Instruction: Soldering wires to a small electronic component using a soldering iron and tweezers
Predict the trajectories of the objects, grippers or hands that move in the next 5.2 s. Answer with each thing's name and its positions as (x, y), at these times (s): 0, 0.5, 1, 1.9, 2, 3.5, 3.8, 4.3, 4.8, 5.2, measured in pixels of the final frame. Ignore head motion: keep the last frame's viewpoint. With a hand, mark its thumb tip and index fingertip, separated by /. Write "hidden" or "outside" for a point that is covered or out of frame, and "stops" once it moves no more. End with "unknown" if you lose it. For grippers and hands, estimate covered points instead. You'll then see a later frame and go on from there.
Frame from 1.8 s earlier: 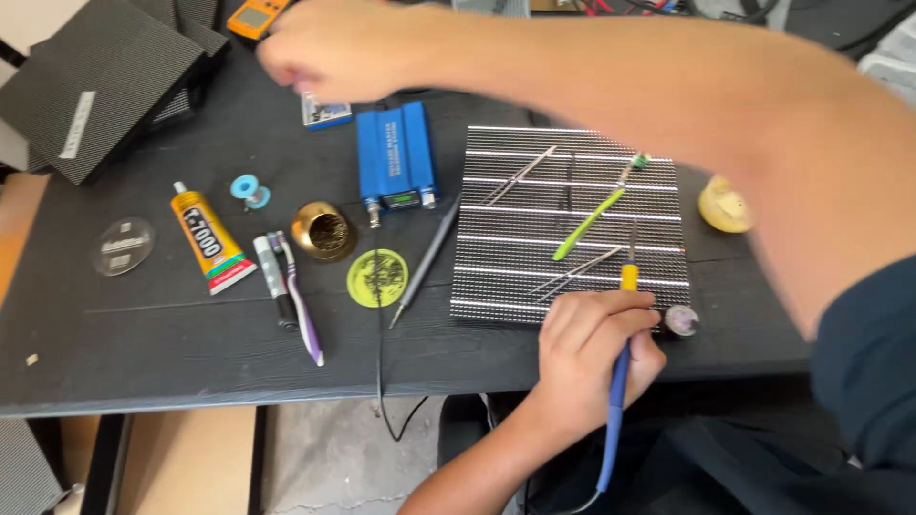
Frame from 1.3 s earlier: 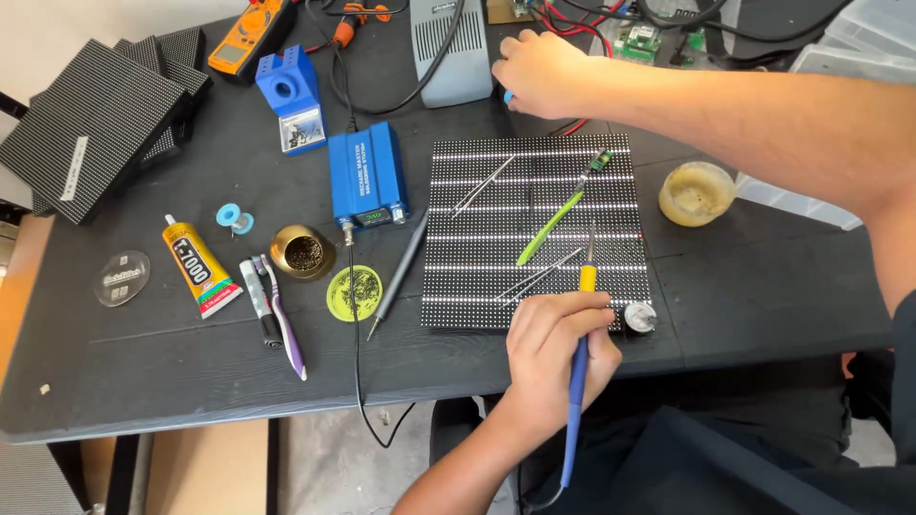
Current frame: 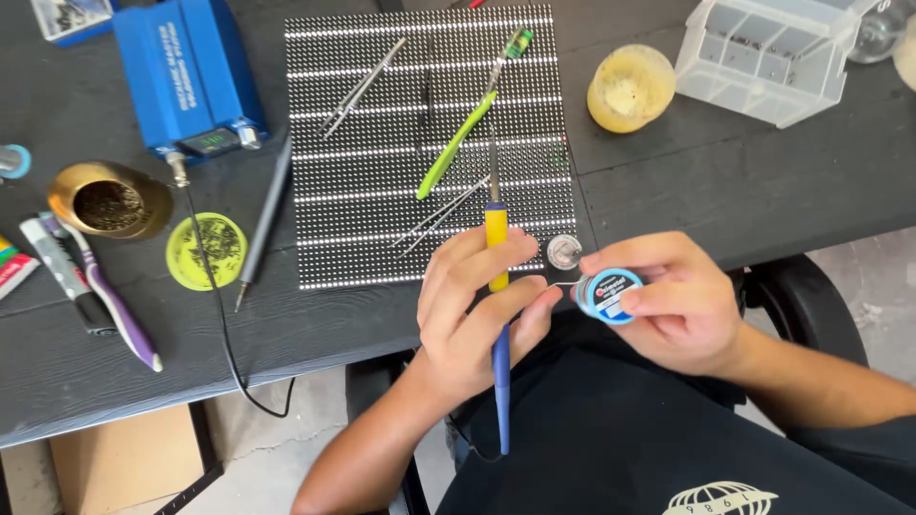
blue and yellow soldering iron: (498, 293) (508, 273) (446, 264) (464, 231) stops
blue spool of solder wire: (608, 295) (615, 273) (631, 273) (603, 287) stops
left hand: (553, 294)/(539, 285) (560, 278)/(543, 266) (448, 286)/(434, 256) (447, 242)/(453, 220) (445, 244)/(448, 222) (449, 246)/(452, 233) stops
right hand: (599, 311)/(624, 307) (609, 300)/(632, 260) (607, 291)/(669, 226) (580, 283)/(600, 282) (578, 281)/(593, 284) (574, 285)/(589, 285) stops

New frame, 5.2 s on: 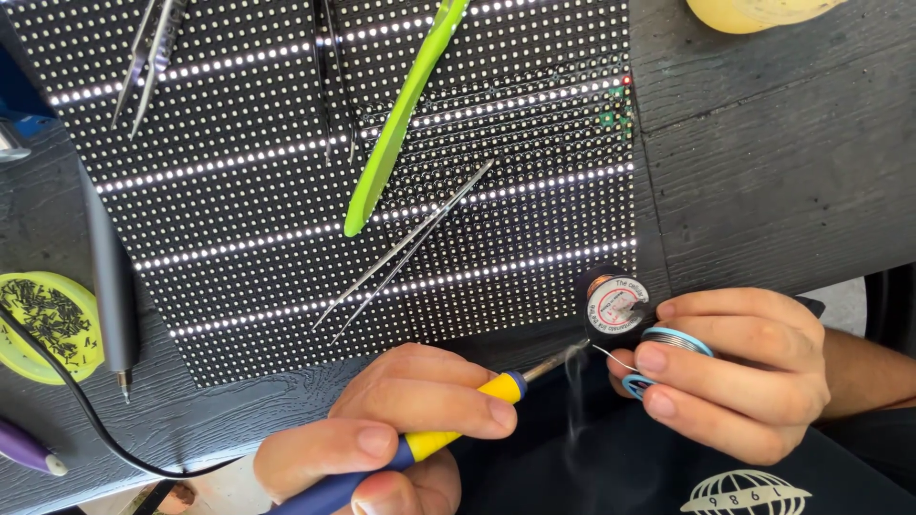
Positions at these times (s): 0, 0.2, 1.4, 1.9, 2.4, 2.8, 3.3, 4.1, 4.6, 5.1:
blue and yellow soldering iron: (408, 449) (406, 450) outside outside outside outside (414, 501) (423, 484) stops
blue spool of solder wire: (666, 360) (673, 367) hidden (902, 120) stops
black tweezers: (334, 77) (334, 77) (334, 77) (236, 67) (889, 318) (763, 384) (701, 385) (692, 378) (656, 373) (648, 370)
left hand: (374, 487)/(380, 447) (385, 471)/(378, 454) outside outside outside outside/(338, 506) outside/(382, 494) (390, 511)/(391, 479) stops
right hand: (619, 364)/(661, 392) (627, 364)/(679, 392) (707, 343)/(701, 256) outside outside/(866, 193) (814, 439)/(701, 379) (674, 409)/(667, 362) (720, 377)/(651, 367) (666, 390)/(636, 359) (658, 384)/(629, 362)

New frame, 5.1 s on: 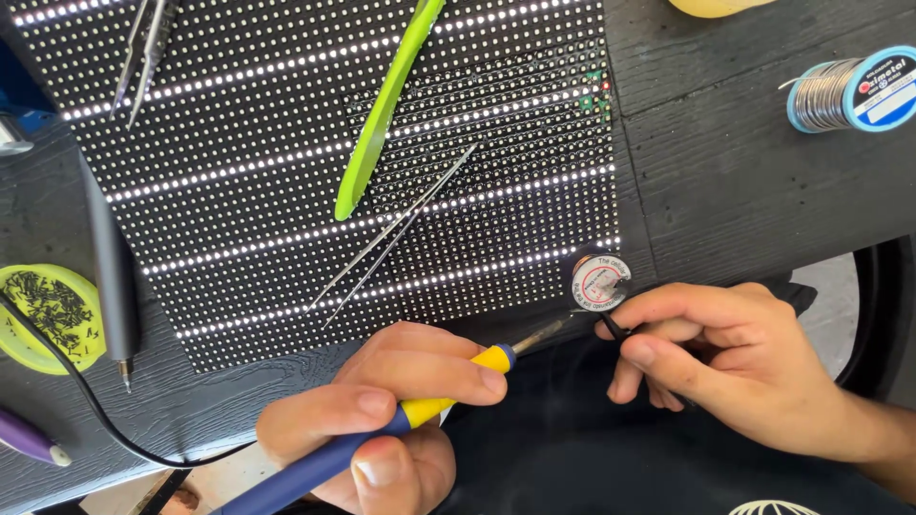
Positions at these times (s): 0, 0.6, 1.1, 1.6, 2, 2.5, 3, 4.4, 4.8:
blue and yellow soldering iron: (402, 416) (410, 409) (414, 409) (409, 409) (405, 412) (404, 417) outside outside outside
black tweezers: (627, 339) (629, 336) (629, 334) (626, 333) (626, 333) (626, 336) (721, 387) hidden hidden
left hand: (370, 445)/(373, 413) (375, 442)/(376, 403) (382, 440)/(382, 408) (376, 438)/(379, 406) (374, 446)/(375, 407) (369, 449)/(371, 413) outside outside outside
right hand: (633, 348)/(607, 330) (631, 349)/(607, 332) (631, 347)/(608, 331) (632, 348)/(608, 331) (631, 346)/(607, 330) (631, 347)/(607, 331) (727, 392)/(691, 382) outside/(749, 444) outside

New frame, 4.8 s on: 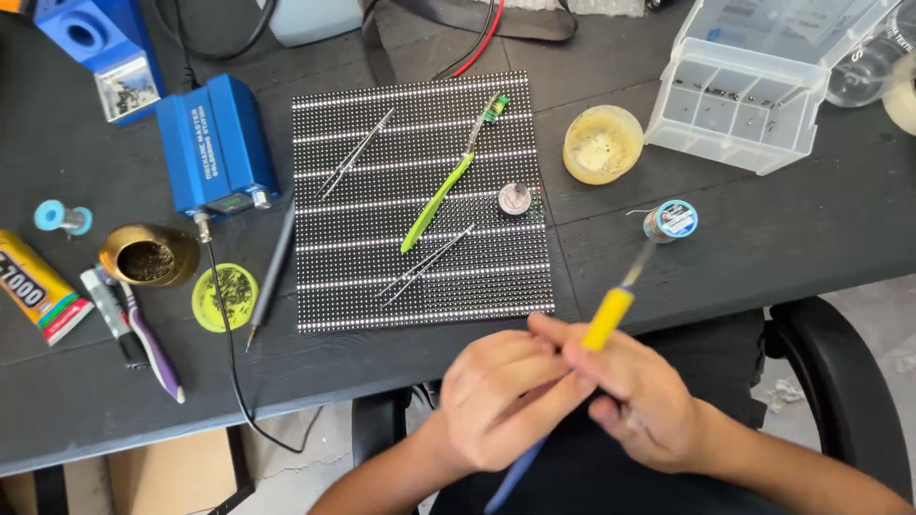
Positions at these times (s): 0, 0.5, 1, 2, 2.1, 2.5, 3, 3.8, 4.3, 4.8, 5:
blue and yellow soldering iron: (572, 379) (573, 381) (345, 488) (50, 353) (55, 365) (148, 430) (703, 327) (684, 264) (690, 262) (673, 255) (652, 250)
black tweezers: (432, 301) (164, 310) outside outside outside hidden hidden (513, 145) (454, 155) (384, 120) (390, 102)
small copper wire spool with white label: (514, 199) (514, 199) (514, 199) (514, 199) (514, 199) (514, 199) (514, 199) (520, 200) (525, 181) stops
silver curved tweezers: (426, 263) (426, 263) (426, 263) (426, 263) (426, 263) (426, 263) (426, 263) (443, 255) (453, 249) (380, 184) (396, 173)
left hand: (569, 391)/(583, 377) (520, 410)/(527, 376) outside (9, 270)/(2, 280) (6, 270)/(2, 278) (16, 240)/(18, 241) (364, 268)/(357, 236) (537, 186)/(536, 149) (490, 206)/(466, 177) (405, 164)/(412, 158) (421, 136)/(421, 132)
right hand: (600, 406)/(565, 353) (596, 453)/(549, 346) outside/(319, 482) (29, 381)/(43, 379) (30, 386)/(40, 386) (149, 473)/(103, 404) (731, 382)/(674, 334) (689, 278)/(660, 276) (694, 274)/(667, 272) (674, 275)/(640, 264) (654, 272)/(621, 256)

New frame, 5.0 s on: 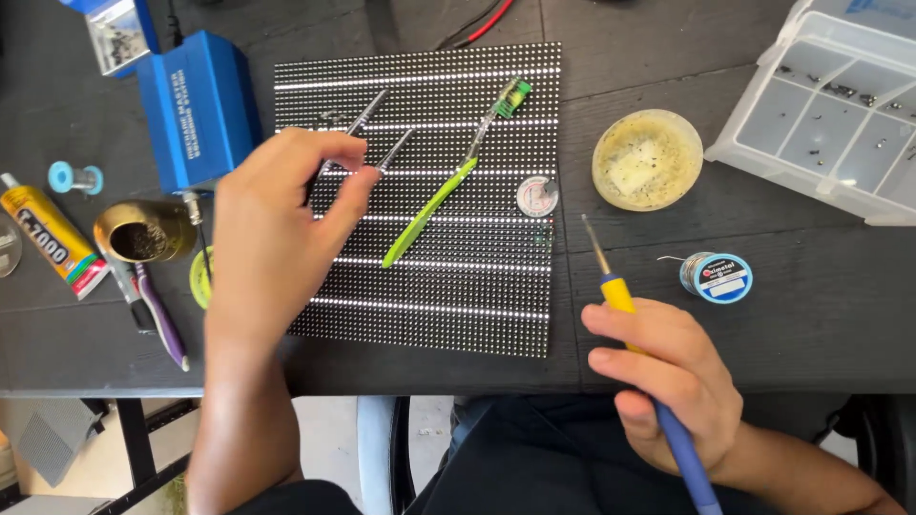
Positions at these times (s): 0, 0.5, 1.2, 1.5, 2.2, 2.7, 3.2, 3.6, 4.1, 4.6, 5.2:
blue and yellow soldering iron: (644, 369) (633, 350) (630, 350) (624, 338) (623, 335) (624, 336) stops
black tweezers: (323, 126) (475, 252) (422, 222) (450, 216) (455, 211) (455, 208) (451, 209) (452, 209) (451, 208) (451, 209) (477, 224)
silver curved tweezers: (379, 167) (363, 190) stops
left hand: (367, 168)/(366, 164) (509, 282)/(507, 222) (470, 221)/(496, 214) (488, 219)/(487, 206) (496, 200)/(484, 199) (498, 199)/(486, 194) (492, 199)/(482, 201) (492, 199)/(480, 198) (493, 197)/(482, 196) (492, 201)/(484, 197) (520, 219)/(505, 210)
right hand: (635, 409)/(606, 360) (635, 403)/(600, 357) (611, 392)/(605, 367) (602, 376)/(598, 359) (606, 364)/(594, 344) (601, 360)/(590, 348) (603, 366)/(592, 350) (601, 367)/(591, 350) (600, 368)/(590, 353) (598, 368)/(586, 351) (603, 377)/(591, 345)

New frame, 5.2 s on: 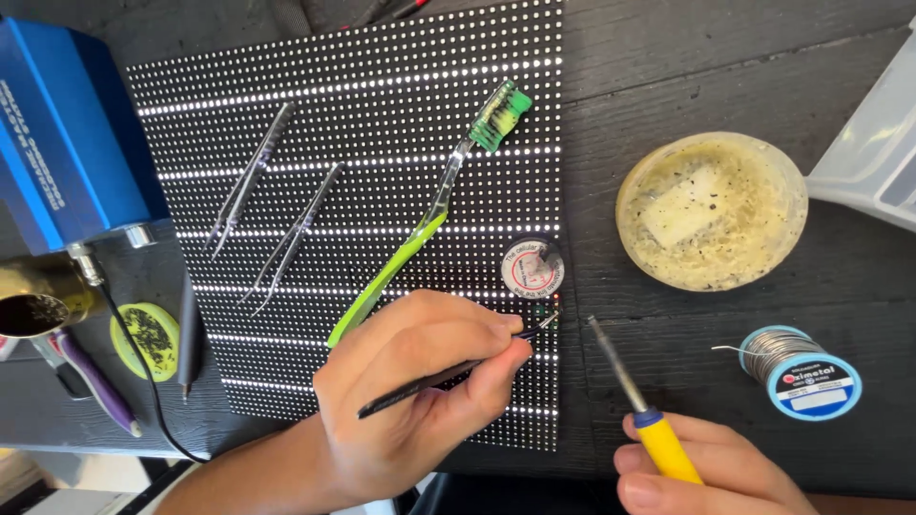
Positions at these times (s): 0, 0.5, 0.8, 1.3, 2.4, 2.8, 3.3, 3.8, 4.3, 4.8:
blue and yellow soldering iron: (687, 484) (676, 475) (663, 468) (657, 462) (644, 458) (665, 461) outside (621, 407) (590, 402) (592, 403)
black tweezers: (448, 373) (475, 411) (480, 417) (506, 407) (525, 405) (504, 394) (430, 375) (405, 363) (394, 368) (389, 368)
left hand: (521, 355)/(496, 345) (548, 371)/(531, 350) (550, 367)/(533, 349) (569, 355)/(552, 339) (585, 344)/(565, 334) (563, 356)/(554, 334) (497, 380)/(500, 368) (453, 388)/(451, 370) (439, 405)/(444, 386) (438, 407)/(435, 387)
right hand: outside/(633, 485) outside/(636, 473) (650, 512)/(618, 476) outside/(623, 471) (635, 510)/(616, 458) (654, 506)/(636, 458) (633, 481)/(649, 465) (508, 399)/(535, 368) (496, 386)/(521, 384) (497, 385)/(526, 393)

